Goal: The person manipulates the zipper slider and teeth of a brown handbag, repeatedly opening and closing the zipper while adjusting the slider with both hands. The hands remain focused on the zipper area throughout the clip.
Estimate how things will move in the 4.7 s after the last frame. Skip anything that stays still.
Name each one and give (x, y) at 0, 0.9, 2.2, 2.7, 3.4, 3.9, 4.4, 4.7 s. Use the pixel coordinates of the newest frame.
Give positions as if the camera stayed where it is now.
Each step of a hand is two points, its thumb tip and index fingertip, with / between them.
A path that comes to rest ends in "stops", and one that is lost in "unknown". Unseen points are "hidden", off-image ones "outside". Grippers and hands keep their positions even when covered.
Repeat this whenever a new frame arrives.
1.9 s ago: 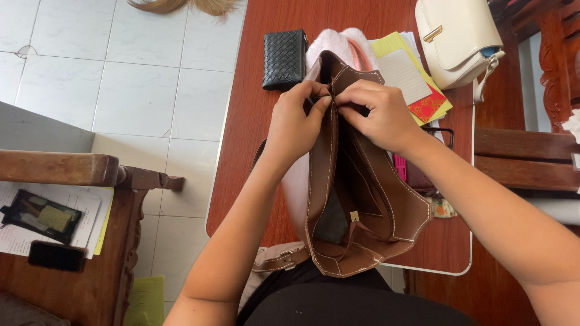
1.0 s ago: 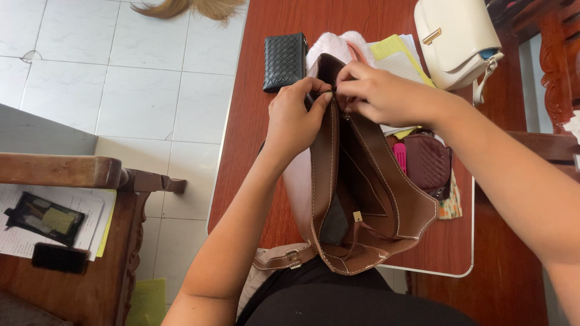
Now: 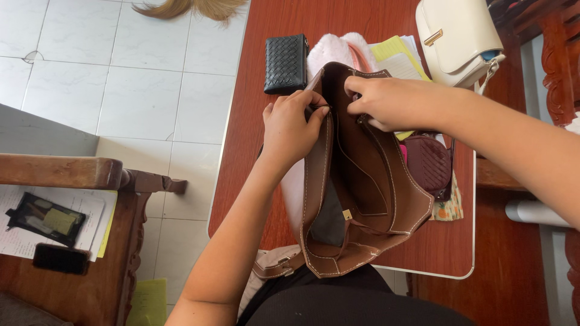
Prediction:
brown leather handbag: (349, 177) (347, 179) (340, 182) stops
left hand: (325, 109)/(323, 108) (324, 111)/(322, 107) (337, 114)/(332, 111) (334, 112)/(330, 111) (335, 114)/(330, 110) stops
right hand: (371, 122)/(353, 116) (376, 121)/(357, 113) (351, 105)/(346, 100) (350, 105)/(345, 100) (349, 107)/(346, 100) (347, 110)/(344, 102) (346, 112)/(343, 105) (349, 113)/(343, 108)

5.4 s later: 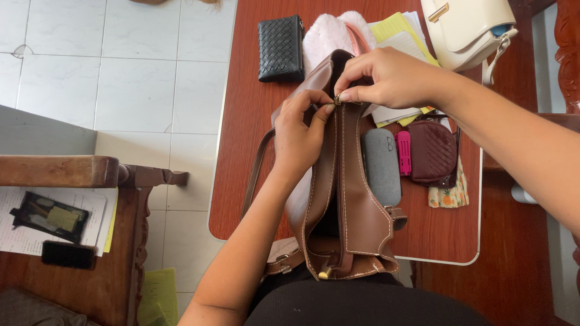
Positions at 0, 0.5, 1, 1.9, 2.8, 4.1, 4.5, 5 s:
right hand: (345, 101)/(340, 97) (344, 98)/(338, 92) (346, 98)/(341, 95) (345, 97)/(341, 93) (341, 97)/(341, 91) (344, 100)/(335, 99) (335, 130)/(327, 129) (352, 105)/(343, 105)

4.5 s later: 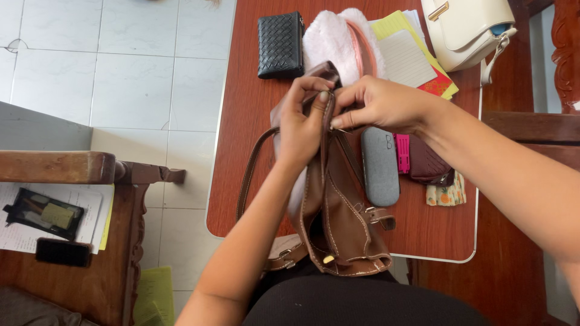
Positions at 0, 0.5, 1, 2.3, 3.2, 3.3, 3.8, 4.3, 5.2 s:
left hand: (326, 93)/(324, 89) (335, 101)/(334, 96) (339, 110)/(334, 105) (336, 103)/(333, 103) (334, 104)/(329, 105) (335, 105)/(329, 106) (336, 104)/(332, 105) stops
right hand: (335, 127)/(328, 126) (353, 102)/(344, 102) (355, 100)/(347, 102) (352, 96)/(347, 94) (349, 100)/(347, 96) (350, 104)/(348, 98) (353, 97)/(348, 98) (354, 99)/(350, 100) (352, 96)/(346, 96)

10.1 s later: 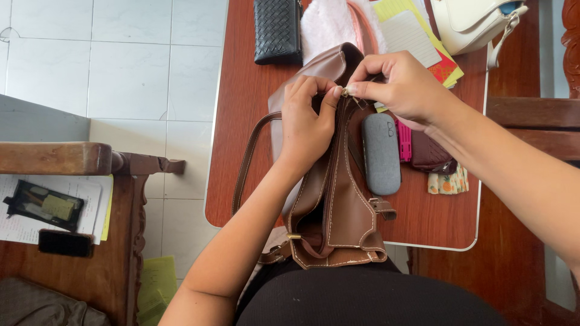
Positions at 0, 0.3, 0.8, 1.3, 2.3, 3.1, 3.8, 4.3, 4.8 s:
left hand: (337, 90)/(333, 92) (337, 90)/(332, 92) (336, 92)/(333, 96) (338, 93)/(333, 95) (345, 101)/(338, 98) (351, 109)/(344, 105) (346, 103)/(339, 99) (346, 103)/(339, 101) (342, 100)/(337, 99)
right hand: (352, 92)/(352, 92) (350, 92)/(348, 94) (351, 96)/(349, 96) (350, 99)/(353, 101) (359, 101)/(357, 95) (362, 108)/(350, 72) (357, 101)/(362, 92) (360, 98)/(337, 79) (357, 98)/(336, 81)

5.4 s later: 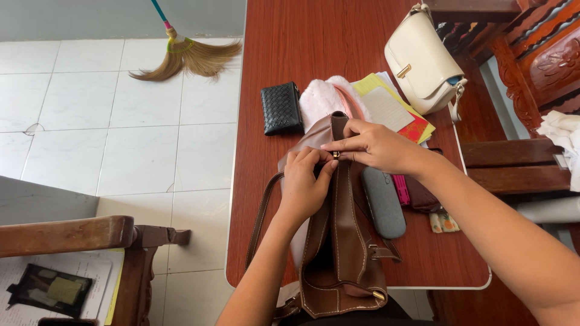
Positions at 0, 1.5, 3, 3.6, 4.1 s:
left hand: (335, 162)/(331, 161) (324, 168)/(325, 160) (333, 158)/(329, 154) (330, 155)/(328, 154) (330, 154)/(328, 152)
right hand: (345, 159)/(322, 148) (346, 163)/(339, 158) (344, 149)/(342, 148) (342, 148)/(341, 147) (340, 147)/(341, 145)

